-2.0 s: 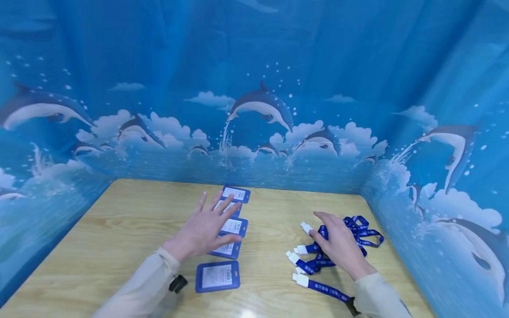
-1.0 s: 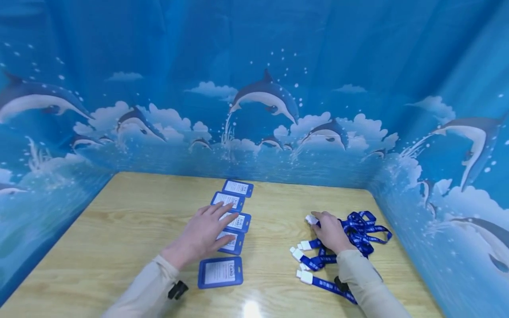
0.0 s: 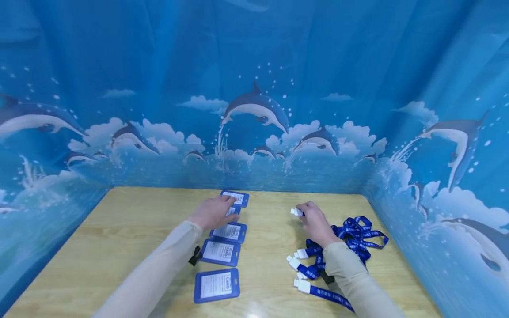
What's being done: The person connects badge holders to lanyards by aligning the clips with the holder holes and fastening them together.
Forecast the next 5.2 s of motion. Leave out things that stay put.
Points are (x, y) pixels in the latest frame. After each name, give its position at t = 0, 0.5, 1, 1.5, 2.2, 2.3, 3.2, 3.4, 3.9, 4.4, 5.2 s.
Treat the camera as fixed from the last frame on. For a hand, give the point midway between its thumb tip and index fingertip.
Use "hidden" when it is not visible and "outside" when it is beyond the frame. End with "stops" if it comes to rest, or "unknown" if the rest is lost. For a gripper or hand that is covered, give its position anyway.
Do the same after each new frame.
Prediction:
blue badge holder: (235, 199) (235, 199) (236, 200) (242, 202) (246, 204) (247, 205) (257, 211) (258, 211) (258, 209) stops
blue lanyard with white clip: (300, 213) (298, 213) (294, 213) (293, 211) (286, 212) (285, 212) (280, 217) (279, 216) (276, 214) (280, 210) (280, 210)
left hand: (237, 207) (239, 208) (241, 211) (247, 214) (251, 218) (252, 218) (260, 224) (261, 224) (263, 223) (262, 220) (241, 201)
right hand: (298, 212) (296, 212) (291, 213) (290, 210) (283, 211) (282, 211) (277, 217) (276, 218) (275, 215) (287, 204) (301, 246)

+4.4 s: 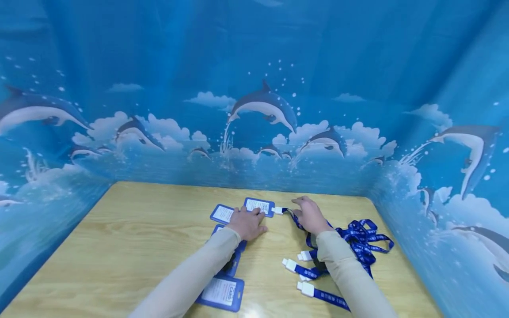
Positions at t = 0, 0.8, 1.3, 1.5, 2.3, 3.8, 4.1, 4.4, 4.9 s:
blue badge holder: (225, 214) (225, 214) (225, 214) (232, 222) (232, 221) (248, 222) (248, 222) (249, 222) (252, 223)
blue lanyard with white clip: (310, 255) (311, 253) (310, 248) (310, 236) (297, 226) (289, 228) stops
left hand: (266, 221) (246, 200) (237, 213) (238, 221) (237, 231) (252, 236) unknown
right hand: (292, 205) (306, 248) (305, 251) (304, 239) (292, 227) (285, 229) stops

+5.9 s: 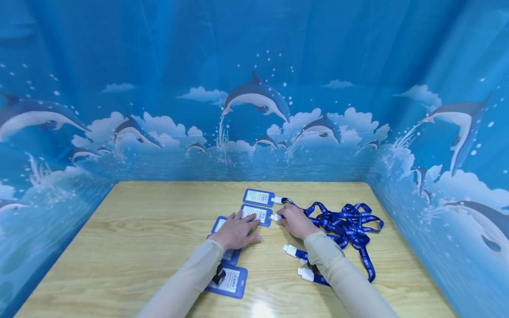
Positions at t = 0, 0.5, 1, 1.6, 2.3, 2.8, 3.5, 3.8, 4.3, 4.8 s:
blue badge holder: (221, 224) (221, 224) (221, 224) (221, 224) (221, 224) (233, 232) (232, 232) (235, 232) (242, 233) (246, 233)
blue lanyard with white clip: (297, 253) (297, 253) (297, 253) (297, 253) (295, 247) (297, 233) (292, 229) stops
right hand: (276, 219) (273, 217) (281, 201) (289, 231) (288, 249) (290, 234) (284, 231) stops

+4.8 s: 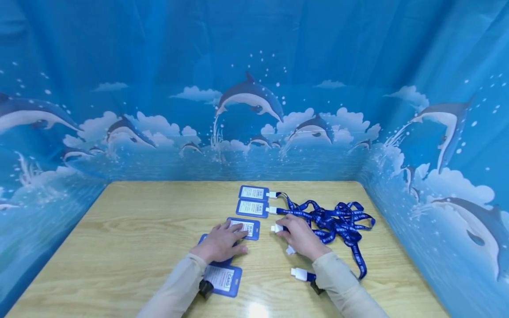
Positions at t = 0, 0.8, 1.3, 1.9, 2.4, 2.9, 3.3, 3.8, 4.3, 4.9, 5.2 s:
blue badge holder: (240, 229) (245, 229) (244, 228) (246, 229) (249, 226) (250, 222) (249, 222) (251, 223) (252, 223) (261, 224) (261, 224)
blue lanyard with white clip: (293, 250) (293, 250) (293, 250) (293, 250) (293, 250) (293, 250) (293, 250) (293, 250) (286, 236) (290, 234) (289, 232)
right hand: (275, 229) (273, 231) (268, 233) (267, 232) (270, 229) (268, 225) (272, 225) (279, 223) (287, 237) stops

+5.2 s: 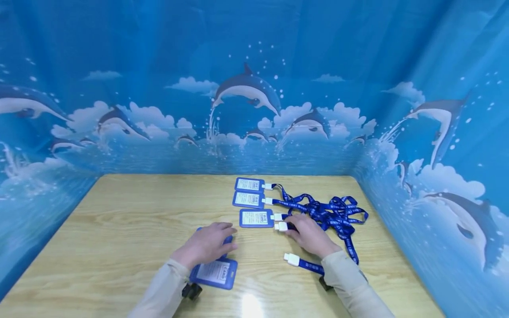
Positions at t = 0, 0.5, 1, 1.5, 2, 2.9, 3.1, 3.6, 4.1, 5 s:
blue badge holder: (224, 238) (219, 238) (224, 240) (225, 239) (230, 238) (233, 237) (235, 237) (240, 236) hidden hidden
blue lanyard with white clip: (286, 226) (284, 222) (283, 226) (280, 228) (280, 229) (277, 232) (276, 232) stops
left hand: (237, 239) (232, 246) (235, 239) (236, 241) (242, 239) (245, 243) (246, 243) (250, 246) unknown
right hand: (284, 227) (280, 223) (279, 227) (276, 229) (276, 230) (273, 232) (272, 233) stops

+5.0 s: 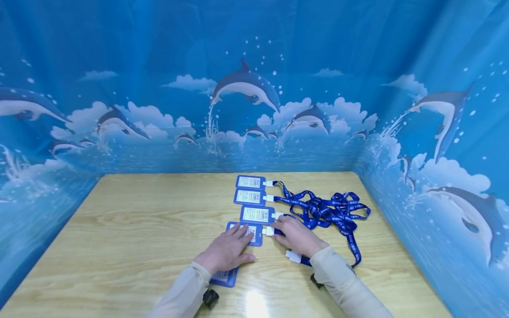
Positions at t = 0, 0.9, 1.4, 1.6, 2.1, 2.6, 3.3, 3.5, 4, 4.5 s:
blue badge holder: (220, 275) (220, 275) (220, 275) (220, 275) (220, 275) (226, 272) (225, 270) (227, 268) (231, 268) (236, 267)
blue lanyard with white clip: (301, 258) (301, 258) (301, 258) (301, 258) (301, 258) (300, 254) (298, 251) (295, 250) (289, 250) (287, 252)
right hand: (270, 233) (269, 236) (270, 235) (273, 230) (281, 238) (287, 256) (289, 254) (286, 253) (281, 254) (278, 255)

